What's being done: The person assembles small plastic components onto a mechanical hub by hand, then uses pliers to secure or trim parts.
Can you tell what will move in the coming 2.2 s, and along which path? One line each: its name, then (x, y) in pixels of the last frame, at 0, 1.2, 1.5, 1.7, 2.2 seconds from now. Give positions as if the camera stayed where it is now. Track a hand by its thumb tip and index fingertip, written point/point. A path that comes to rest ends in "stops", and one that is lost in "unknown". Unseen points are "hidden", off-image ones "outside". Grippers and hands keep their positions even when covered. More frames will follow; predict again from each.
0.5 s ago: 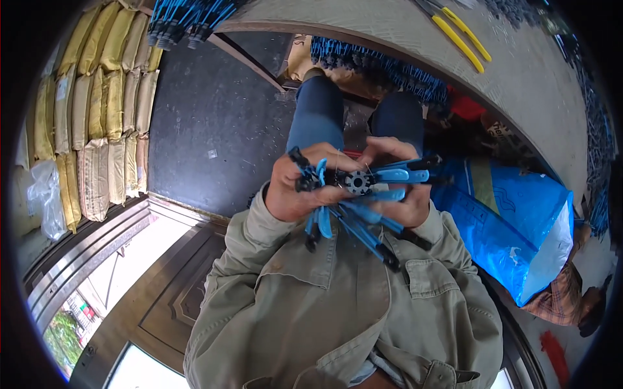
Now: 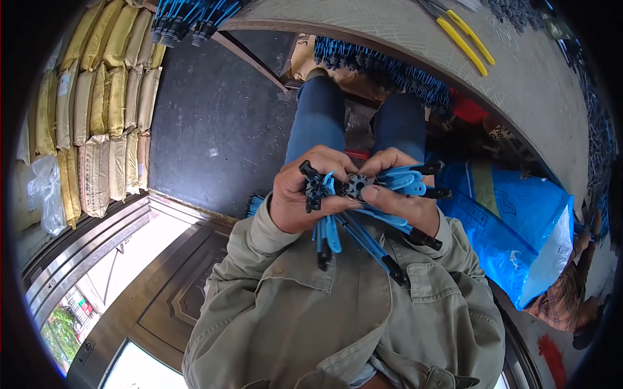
blue umbrella rib assembly with gray hub: (356, 187) (335, 173) (338, 179) (332, 192) (355, 198)
left hand: (350, 201)/(344, 178) (324, 184)/(324, 163) (329, 187)/(323, 165) (325, 199)/(317, 173) (331, 183)/(340, 184)
right hand: (363, 196)/(361, 174) (349, 184)/(355, 158) (351, 196)/(350, 168) (348, 201)/(347, 177) (366, 217)/(361, 184)

